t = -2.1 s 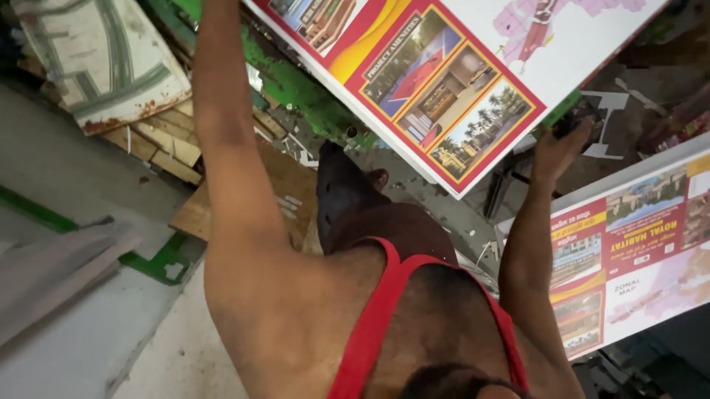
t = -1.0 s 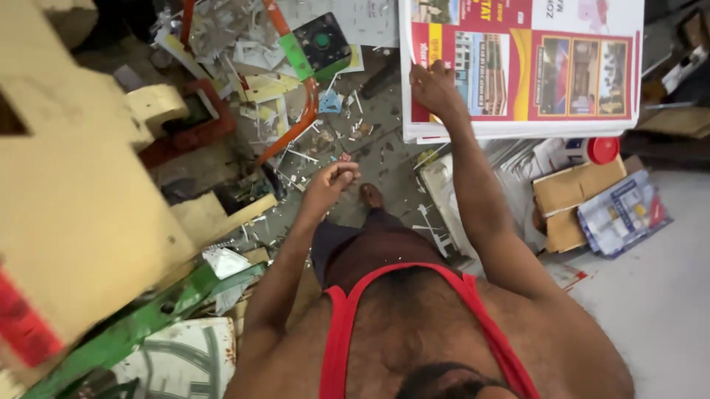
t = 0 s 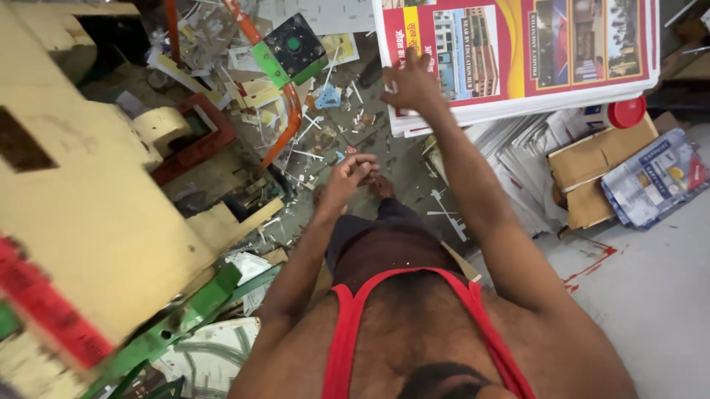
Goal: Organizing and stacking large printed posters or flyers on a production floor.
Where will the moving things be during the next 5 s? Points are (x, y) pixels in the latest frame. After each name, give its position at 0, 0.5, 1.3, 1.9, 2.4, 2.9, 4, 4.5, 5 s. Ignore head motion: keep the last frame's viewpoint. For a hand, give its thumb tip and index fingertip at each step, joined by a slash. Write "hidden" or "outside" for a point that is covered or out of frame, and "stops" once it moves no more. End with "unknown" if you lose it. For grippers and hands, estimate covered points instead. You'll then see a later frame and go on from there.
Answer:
red and white printed poster: (521, 47) (515, 60) (509, 68) (502, 64) (430, 66) (440, 47) (168, 156) (190, 144) (190, 168)
left hand: (367, 164)/(375, 159) (385, 167)/(393, 161) (389, 90)/(395, 82) (397, 84)/(395, 72) (319, 149)/(301, 117) (310, 141)/(288, 114) (96, 278)/(85, 275) (110, 279)/(104, 281) (118, 295)/(106, 302)
right hand: (385, 95)/(388, 82) (388, 76)/(386, 73) (398, 68)/(401, 51) (415, 105)/(411, 96) (575, 145)/(589, 139) (561, 146)/(564, 136) (225, 107)/(195, 68) (202, 102)/(179, 52) (242, 98)/(236, 75)

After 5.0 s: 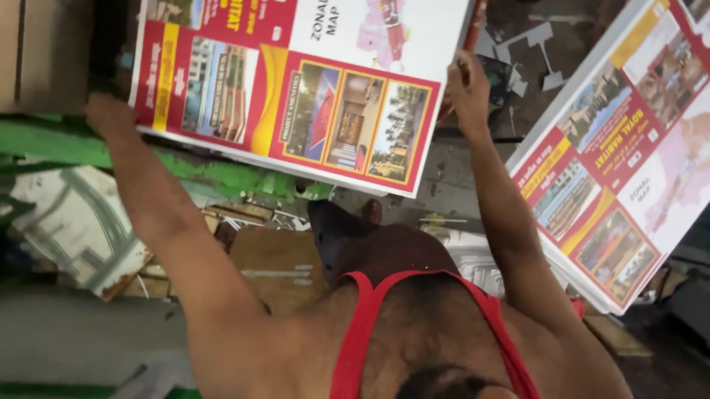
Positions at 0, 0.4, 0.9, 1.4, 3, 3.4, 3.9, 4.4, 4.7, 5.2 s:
red and white printed poster: (305, 72) (275, 42) (230, 38) (230, 38) (230, 38) (230, 38) hidden hidden hidden hidden
red and white printed poster: (627, 161) (627, 161) (627, 161) (643, 230) (698, 209) outside (627, 196) (671, 216) (672, 186) (309, 83)
left hand: (134, 111)/(116, 105) (123, 110)/(111, 112) (186, 118)/(173, 104) (424, 159)/(428, 156) (493, 161)/(496, 153) (554, 171)/(556, 145) (442, 177)/(443, 144) (446, 152)/(457, 128) (269, 119)/(271, 89) (147, 91)/(134, 83)
right hand: (452, 71)/(458, 52) (465, 99)/(480, 75) (500, 134)/(522, 119) (494, 172)/(505, 174) (510, 155)/(512, 152) (576, 183)/(577, 179) (563, 285)/(568, 288) (540, 279)/(546, 274) (530, 211)/(539, 205) (446, 112)/(462, 74)

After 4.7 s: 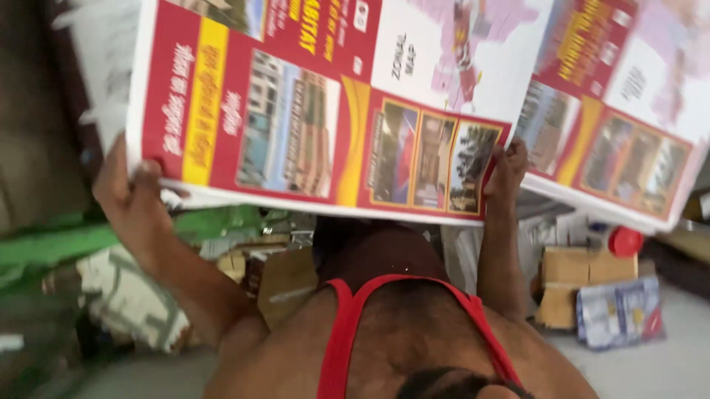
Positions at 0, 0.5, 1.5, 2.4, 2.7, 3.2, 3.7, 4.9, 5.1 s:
red and white printed poster: (338, 89) (216, 97) (195, 109) hidden hidden hidden hidden hidden hidden
red and white printed poster: (621, 111) (621, 111) (621, 111) (621, 111) (621, 111) (591, 165) (596, 159) (590, 149) (589, 149)
left hand: (155, 158)/(147, 131) (113, 169)/(100, 166) (134, 189)/(87, 181) outside outside (447, 169)/(453, 165) (431, 146)/(434, 142) (451, 139)/(455, 140) (453, 137)/(457, 140)
right hand: (496, 147)/(504, 137) (361, 83)/(362, 41) (384, 81)/(393, 54) (454, 150)/(463, 122) (451, 141)/(463, 131) (457, 140)/(456, 136) (453, 141)/(462, 132) (466, 139)/(467, 129) (460, 135)/(464, 127)

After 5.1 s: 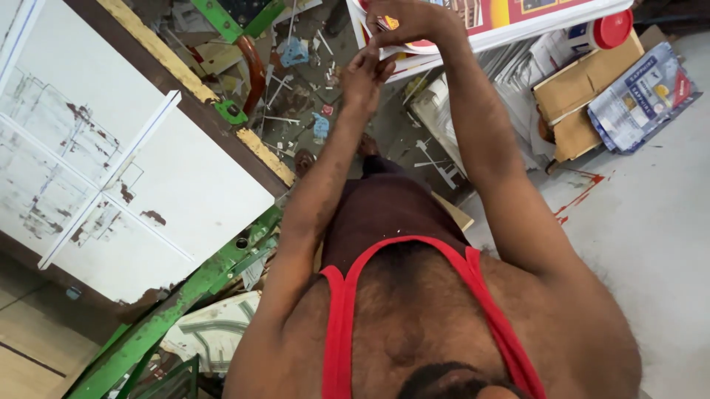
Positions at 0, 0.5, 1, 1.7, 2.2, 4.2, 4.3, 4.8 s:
red and white printed poster: (494, 16) (510, 17) outside (345, 80) outside (111, 208) (85, 242) outside
left hand: (372, 46)/(381, 45) (358, 56)/(359, 50) (392, 24)/outside (236, 124)/(214, 97) (63, 337)/(31, 329) (88, 282)/(77, 288) (92, 276)/(78, 282) (275, 208)/(282, 199)
right hand: (373, 46)/(374, 30) (384, 39)/(378, 32) outside (539, 81)/(536, 79) (324, 119)/(300, 102) (251, 28)/(234, 4) (251, 28)/outside (304, 37)/(295, 10)

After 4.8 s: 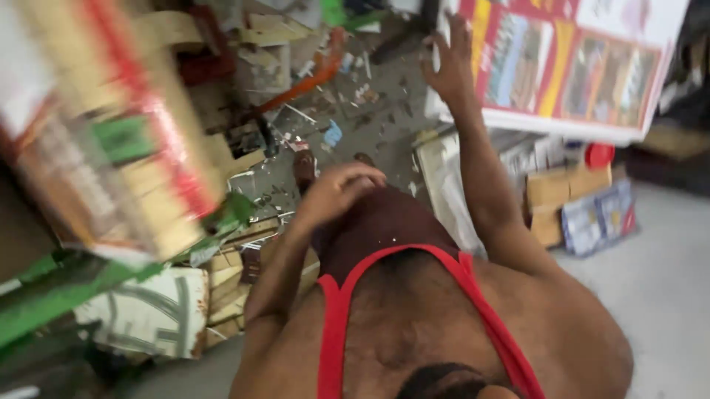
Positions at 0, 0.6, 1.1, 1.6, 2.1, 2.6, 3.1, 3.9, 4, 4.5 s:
red and white printed poster: (571, 55) (571, 55) (560, 71) (535, 51) (523, 80) (483, 83) (427, 81) (195, 75) (176, 80) (168, 78)
left hand: (369, 178)/(377, 173) (397, 120)/(401, 116) (447, 100)/(449, 98) (410, 121)/(411, 110) (372, 146)/(373, 130) (359, 143)/(359, 132) (261, 94)/(268, 68) (82, 194)/(72, 186) (80, 186)/(66, 183) (66, 184)/(55, 181)
right hand: (419, 64)/(425, 41) (438, 96)/(449, 86) (438, 98)/(443, 88) (537, 128)/(537, 121) (472, 133)/(478, 118) (469, 169)/(523, 118) (516, 172)/(526, 177) (352, 57)/(362, 7) (326, 54)/(334, 4) (303, 72)/(323, 9)

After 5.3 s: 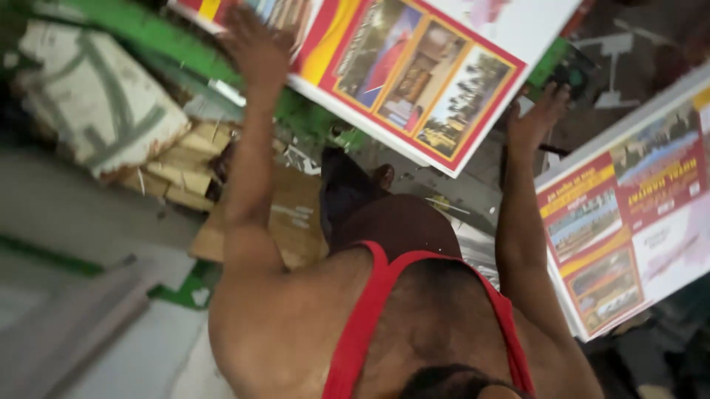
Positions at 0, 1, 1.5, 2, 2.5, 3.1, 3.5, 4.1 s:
red and white printed poster: (405, 50) outside outside outside outside outside outside hidden
red and white printed poster: (632, 211) (632, 211) (632, 211) (687, 250) (673, 248) outside (649, 232) (702, 246)
left hand: (276, 29)/(235, 3) (435, 209)/(446, 203) (463, 158)/(465, 159) (507, 173)/(510, 174) (513, 178)/(519, 174) (584, 199)/(596, 178) (484, 177)/(490, 148) (537, 137)/(550, 123)
right hand: (516, 98)/(557, 82) (503, 158)/(522, 140) (524, 180)/(537, 180) (543, 172)/(543, 178) (530, 166)/(539, 159) (612, 231)/(620, 226) (562, 306)/(576, 327) (546, 291)/(547, 287)

